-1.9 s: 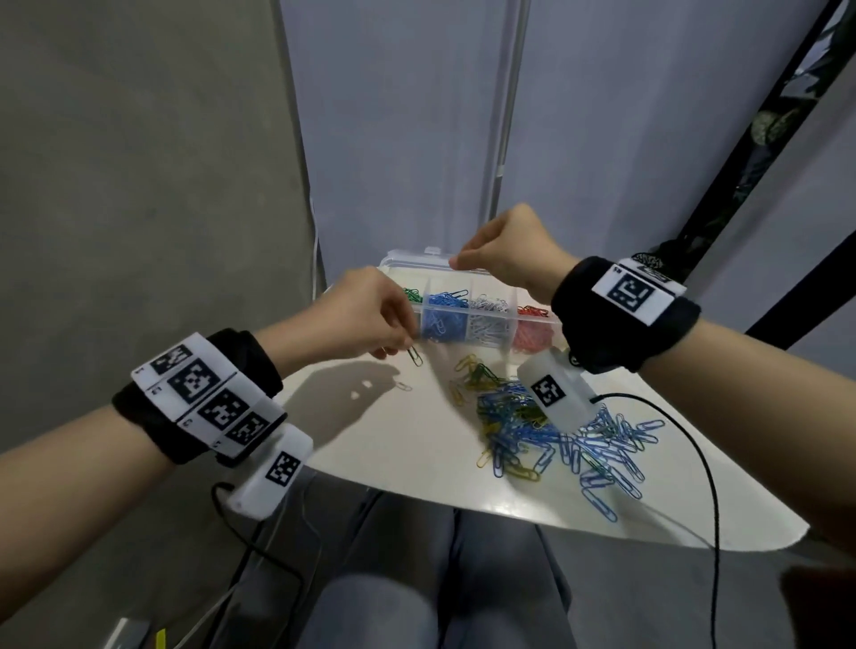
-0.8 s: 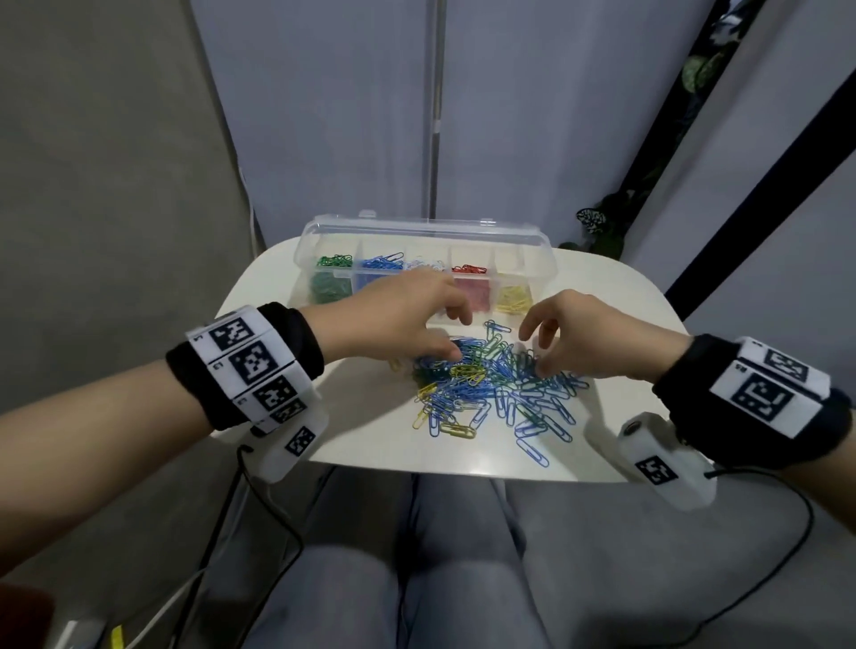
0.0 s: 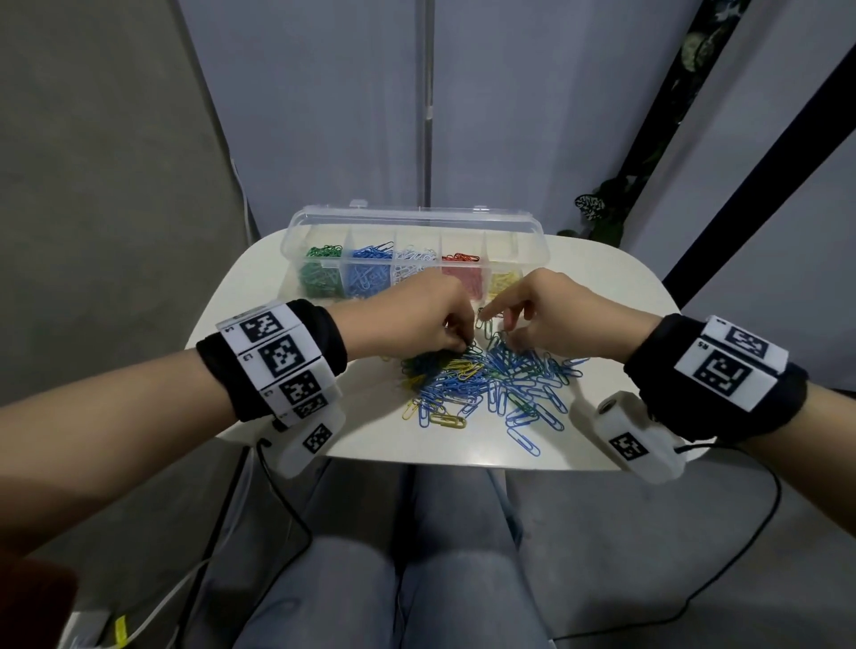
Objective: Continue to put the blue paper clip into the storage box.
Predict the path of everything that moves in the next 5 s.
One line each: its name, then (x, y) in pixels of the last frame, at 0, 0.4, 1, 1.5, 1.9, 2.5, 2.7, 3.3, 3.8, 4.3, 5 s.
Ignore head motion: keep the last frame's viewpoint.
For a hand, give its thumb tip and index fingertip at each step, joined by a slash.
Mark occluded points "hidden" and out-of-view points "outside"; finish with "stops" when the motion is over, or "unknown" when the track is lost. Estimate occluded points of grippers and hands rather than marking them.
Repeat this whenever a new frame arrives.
green paper clip: (476, 340) (466, 315) (427, 306) (317, 235) hidden hidden hidden hidden hidden hidden hidden
green paper clip: hidden hidden hidden hidden hidden (413, 325) (413, 325) (382, 250) hidden hidden hidden
left hand: (467, 347)/(473, 341) (459, 326)/(463, 317) (420, 319)/(422, 309) (310, 222)/(301, 222) (327, 186)/(310, 206) (403, 321)/(428, 304) (401, 321)/(421, 320) (376, 262)/(370, 267) (342, 231)/(334, 224) (443, 284)/(444, 276) (431, 314)/(434, 306)
right hand: (508, 340)/(478, 321) (472, 322)/(470, 308) (433, 308)/(435, 299) (414, 293)/(417, 292) (439, 289)/(439, 292) (459, 339)/(463, 320) (461, 341)/(468, 323) (474, 331)/(483, 320) (498, 328)/(489, 300) (473, 327)/(453, 308) (503, 338)/(486, 335)

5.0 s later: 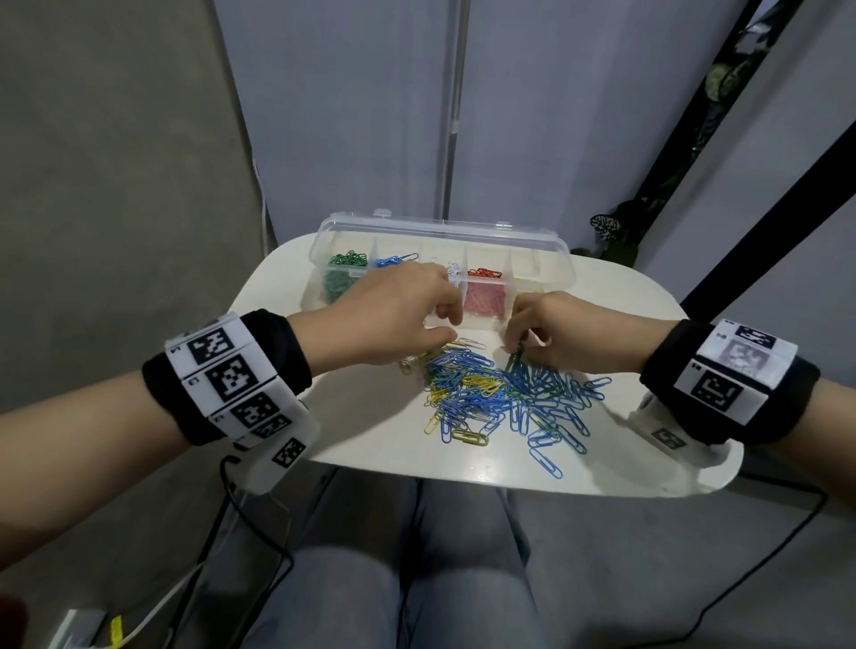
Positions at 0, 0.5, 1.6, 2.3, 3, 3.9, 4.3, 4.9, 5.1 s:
blue paper clip: hidden hidden hidden hidden (521, 329) (439, 305) (423, 292) (449, 311) (423, 272)
green paper clip: hidden hidden hidden hidden hidden hidden (458, 314) (472, 314) (479, 315)
left hand: (457, 329)/(459, 321) (489, 346)/(485, 335) (345, 233)/(338, 228) (504, 361)/(511, 330) (518, 336)/(507, 339) (417, 305)/(423, 301) (411, 285)/(409, 285) (434, 310)/(433, 302) (409, 274)/(409, 268)
right hand: (525, 356)/(507, 352) (529, 356)/(530, 358) (527, 339)/(531, 342) (547, 385)/(538, 371) (528, 342)/(532, 346) (464, 311)/(467, 320) (480, 324)/(483, 323) (489, 321)/(488, 321) (497, 322)/(503, 320)

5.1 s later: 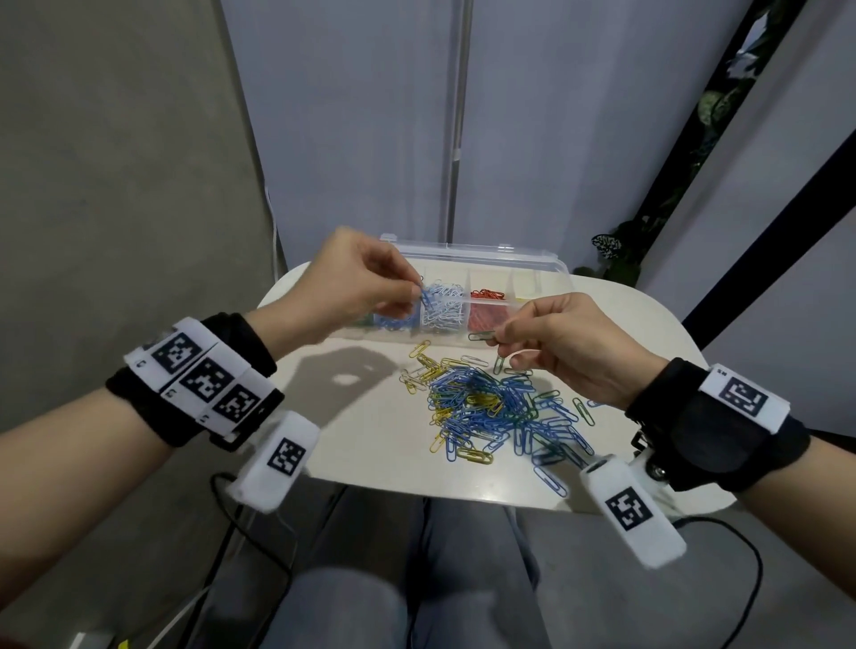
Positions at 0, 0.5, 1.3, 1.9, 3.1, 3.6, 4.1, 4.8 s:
green paper clip: (481, 336) (452, 290) hidden hidden hidden hidden hidden hidden
blue paper clip: hidden hidden hidden hidden (503, 380) (434, 309) (375, 262) hidden
small bunch of blue paper clips: hidden hidden hidden hidden (534, 404) (524, 410) (540, 403) (515, 348)
left hand: (413, 297)/(414, 291) (399, 265)/(400, 252) (404, 334)/(404, 318) (491, 419)/(503, 374) (503, 378)/(508, 367) (442, 298)/(446, 289) (383, 251)/(379, 244) (420, 261)/(417, 251)
right hand: (499, 342)/(504, 340) (467, 301)/(466, 293) (463, 274)/(464, 268) (603, 423)/(610, 409) (531, 441)/(514, 373) (504, 407)/(521, 383) (526, 394)/(511, 382) (513, 343)/(506, 333)

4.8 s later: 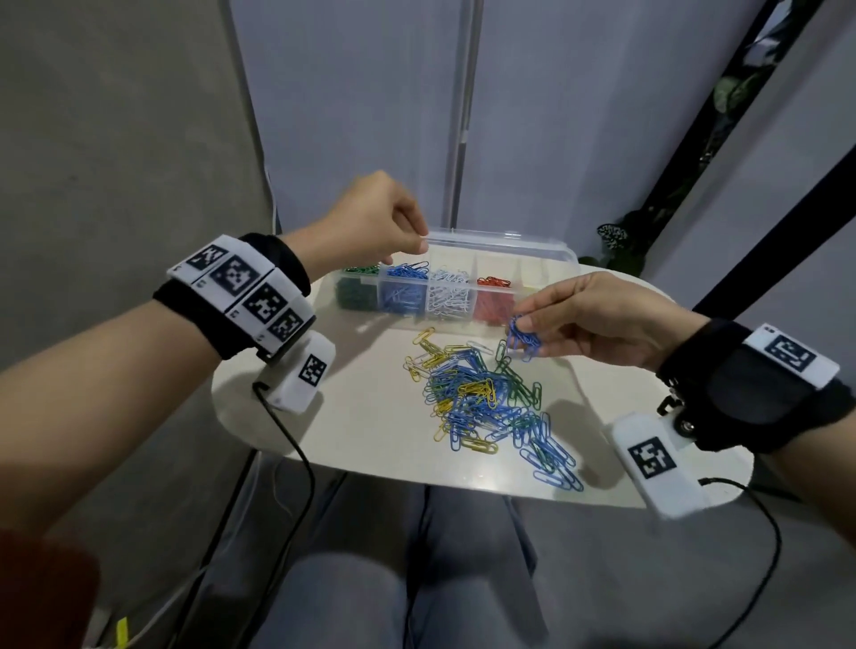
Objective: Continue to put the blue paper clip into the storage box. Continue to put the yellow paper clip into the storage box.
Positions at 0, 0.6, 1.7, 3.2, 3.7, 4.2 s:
small bunch of blue paper clips: (523, 337) (411, 260) hidden hidden hidden hidden
yellow paper clip: hidden hidden hidden (478, 379) (495, 356) (492, 340)
left hand: (427, 246)/(424, 236) (361, 238)/(362, 233) (495, 432)/(511, 375) (459, 397)/(458, 355) (487, 356)/(489, 343) (468, 369)/(461, 359)
right hand: (521, 333)/(514, 321) (411, 245)/(417, 241) (552, 417)/(546, 403) (494, 389)/(489, 379) (500, 367)/(500, 369) (491, 350)/(495, 347)

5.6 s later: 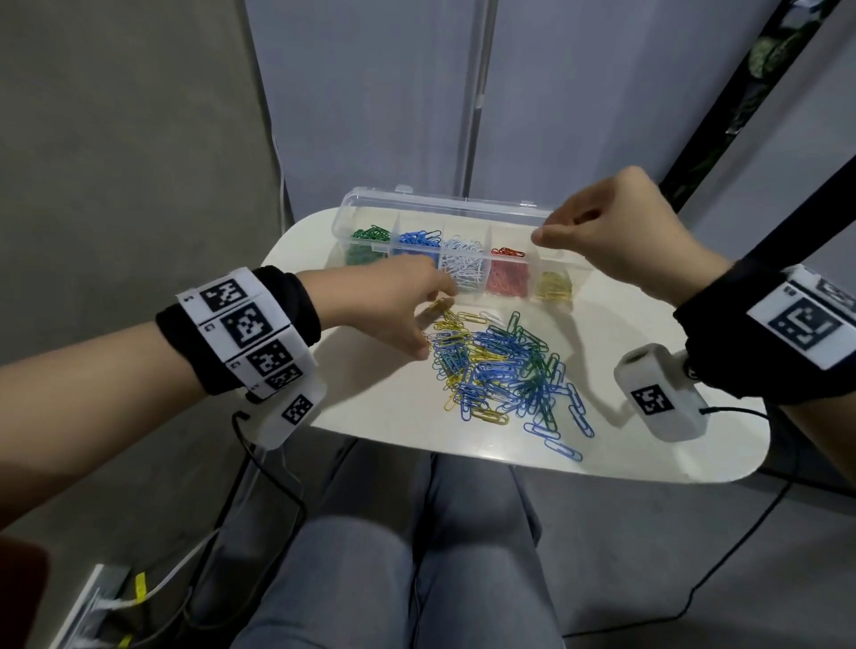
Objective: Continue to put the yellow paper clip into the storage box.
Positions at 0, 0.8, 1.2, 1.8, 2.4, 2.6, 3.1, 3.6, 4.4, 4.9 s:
white paper clip: hidden (439, 329) (449, 303) hidden hidden hidden hidden hidden hidden hidden
yellow paper clip: hidden hidden hidden hidden (468, 321) (464, 315) (467, 306) (495, 265) hidden hidden
left hand: (431, 354)/(452, 300) (443, 326)/(449, 307) (457, 294)/(452, 269) (455, 343)/(452, 317) (456, 341)/(446, 332) (453, 329)/(445, 327) (455, 323)/(450, 320) (437, 319)/(435, 312) (447, 310)/(461, 291) (453, 310)/(458, 318)
right hand: (530, 229)/(546, 233) (462, 328)/(464, 317) (456, 303)/(458, 289) (482, 209)/(493, 203) (477, 328)/(476, 317) (463, 331)/(468, 324) (476, 307)/(476, 302) (494, 261)/(499, 269) (471, 218)/(482, 223) (500, 294)/(503, 296)

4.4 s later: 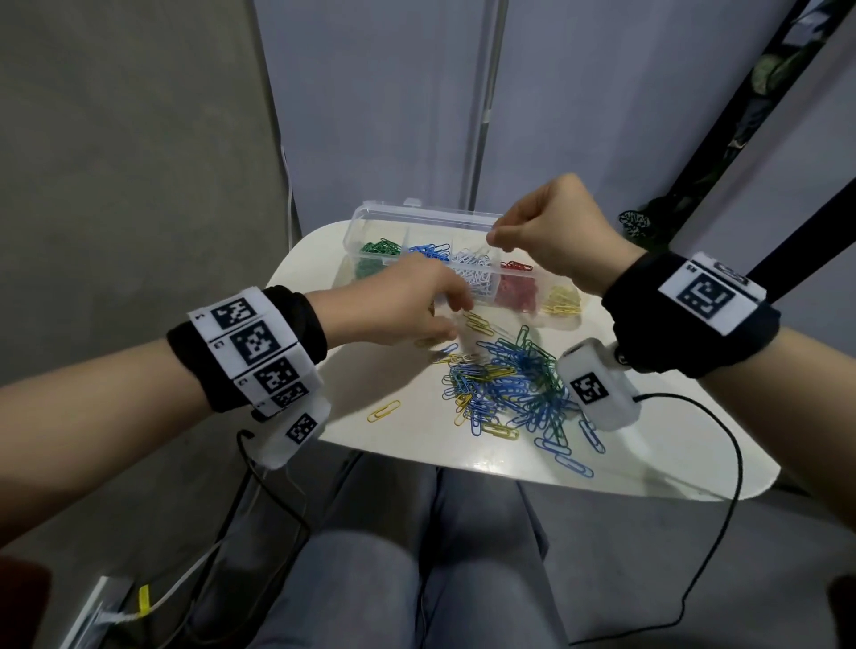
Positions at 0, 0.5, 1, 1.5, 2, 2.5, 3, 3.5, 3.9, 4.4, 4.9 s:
yellow paper clip: (384, 411) (384, 411) (384, 411) (384, 411) (384, 411) (395, 402) (402, 396) (443, 349) (501, 324) (581, 240) hidden
yellow paper clip: (479, 324) (485, 333) (485, 328) hidden hidden hidden (511, 268) hidden hidden hidden hidden
left hand: (457, 324)/(471, 305) (463, 323)/(468, 331) (469, 333)/(464, 334) (438, 345)/(434, 326) (416, 341)/(412, 340) (395, 415)/(396, 391) (399, 398)/(399, 388) (436, 365)/(442, 345) (501, 336)/(508, 267) (468, 391)/(471, 348) (459, 366)/(456, 359)
right hand: (482, 234)/(492, 238) (510, 308)/(514, 311) (495, 332)/(497, 323) (487, 323)/(496, 322) (458, 334)/(439, 331) (456, 338)/(452, 345) (521, 274)/(517, 263) (535, 266)/(534, 248) (505, 333)/(497, 316) (582, 240)/(592, 230) (530, 294)/(531, 286)

